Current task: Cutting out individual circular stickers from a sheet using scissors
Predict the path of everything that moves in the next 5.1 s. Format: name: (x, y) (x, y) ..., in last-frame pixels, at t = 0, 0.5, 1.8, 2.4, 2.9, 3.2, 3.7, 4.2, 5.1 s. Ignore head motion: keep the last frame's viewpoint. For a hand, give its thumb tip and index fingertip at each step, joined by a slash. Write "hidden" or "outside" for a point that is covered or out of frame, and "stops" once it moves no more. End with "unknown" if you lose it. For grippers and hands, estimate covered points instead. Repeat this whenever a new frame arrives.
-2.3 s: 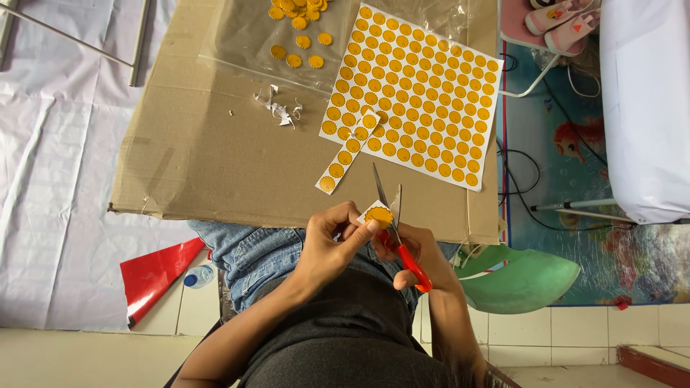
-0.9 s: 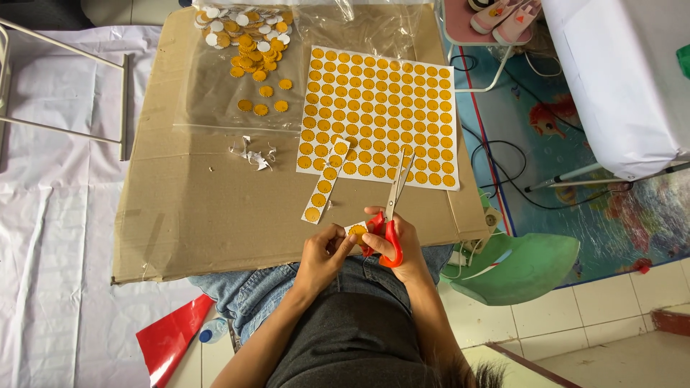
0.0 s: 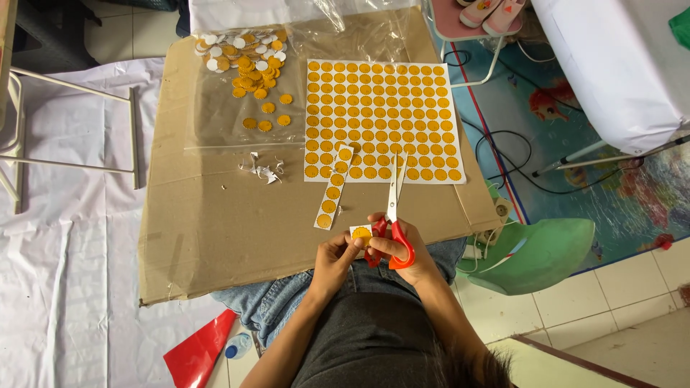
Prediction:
left hand: (367, 234)/(362, 252) (364, 239)/(363, 251) (362, 240)/(357, 255) (359, 239)/(366, 256) (359, 242)/(361, 260) (357, 240)/(362, 259) (367, 249)/(359, 263) stops

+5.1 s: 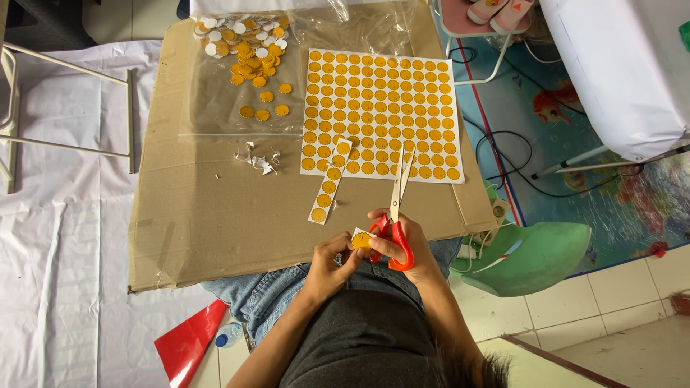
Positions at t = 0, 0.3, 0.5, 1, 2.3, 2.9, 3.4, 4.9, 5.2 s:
left hand: (365, 248)/(353, 262) (357, 241)/(355, 256) (353, 241)/(360, 249) (354, 244)/(356, 245) (353, 244)/(347, 248) (357, 243)/(355, 238) (358, 245)/(354, 248) (357, 242)/(350, 242) (357, 243)/(349, 242)

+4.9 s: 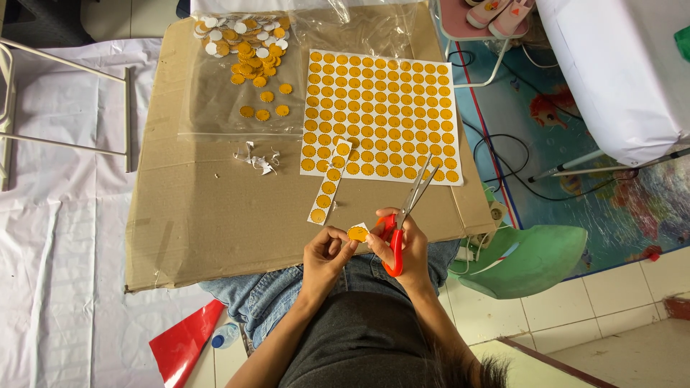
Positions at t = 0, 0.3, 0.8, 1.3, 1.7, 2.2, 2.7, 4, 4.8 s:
left hand: (357, 243)/(350, 243) (357, 244)/(349, 243) (354, 242)/(351, 244) (353, 242)/(350, 245) (349, 239)/(346, 243) (352, 240)/(349, 244) (329, 234)/(345, 239) (356, 244)/(354, 247) (355, 243)/(356, 252)

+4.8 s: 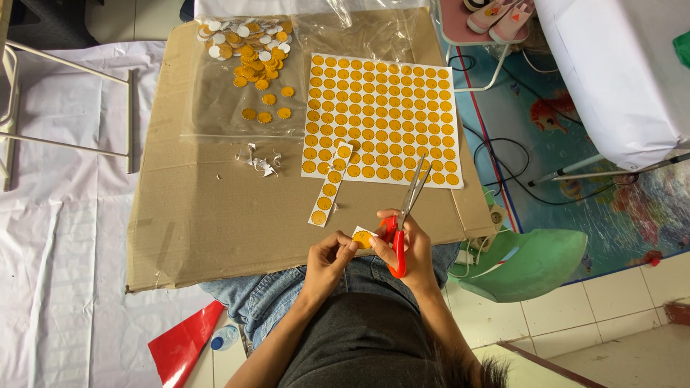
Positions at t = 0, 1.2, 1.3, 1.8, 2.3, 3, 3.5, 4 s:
red-handled scissors: (400, 223) (389, 228) (389, 228) (388, 229) (392, 222) (390, 222) (389, 225) (386, 227)
single orange sticker on white backing: (363, 238) (361, 240) (361, 241) (360, 241) (358, 238) (359, 245) (357, 248) (354, 249)
left hand: (356, 244)/(357, 253) (353, 243)/(357, 260) (355, 244)/(357, 263) (355, 244)/(354, 261) (356, 243)/(356, 257) (361, 247)/(363, 266) stops
right hand: (373, 241)/(383, 216) (365, 250)/(367, 225) (367, 251)/(369, 224) (365, 252)/(367, 225) (364, 246)/(370, 219) (364, 253)/(366, 224) stops

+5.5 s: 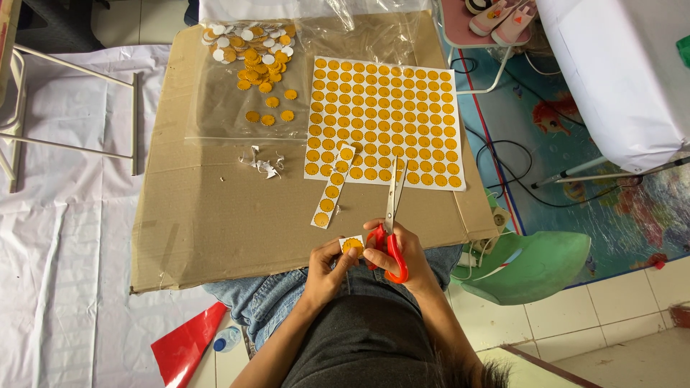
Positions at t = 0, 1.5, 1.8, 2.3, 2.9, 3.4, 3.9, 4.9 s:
red-handled scissors: (389, 227) (387, 228) (390, 226) (385, 234) (356, 253) (363, 252) (364, 253) (369, 254)
single orange sticker on white backing: (351, 246) (355, 246) (349, 243) (321, 213) (334, 228) (339, 233) (342, 234) (346, 238)
left hand: (357, 247)/(357, 267) (361, 248)/(359, 267) (357, 246)/(357, 264) (325, 215)/(330, 236) (339, 231)/(339, 253) (346, 237)/(343, 259) (348, 238)/(344, 262) (351, 242)/(343, 263)
right hand: (364, 254)/(367, 227) (363, 252)/(366, 226) (367, 250)/(367, 225) (369, 273)/(364, 212) (358, 313)/(334, 249) (362, 308)/(349, 267) (361, 306)/(350, 268) (369, 310)/(359, 276)

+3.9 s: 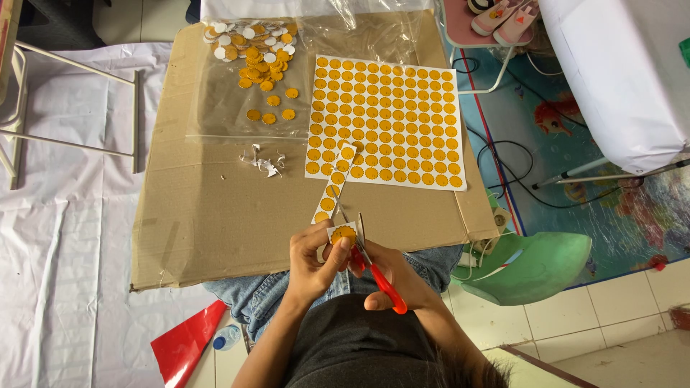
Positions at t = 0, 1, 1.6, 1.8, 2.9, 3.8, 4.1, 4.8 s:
left hand: (349, 238)/(345, 262) (352, 242)/(343, 263) (353, 241)/(349, 265) (352, 241)/(350, 265) (357, 238)/(361, 259) (348, 235)/(328, 261) stops
right hand: (361, 307)/(351, 268) (369, 311)/(359, 276) (363, 308)/(360, 276) (361, 307)/(360, 277) (347, 295)/(349, 265) (369, 303)/(352, 270) (373, 308)/(355, 269) (373, 310)/(356, 271)

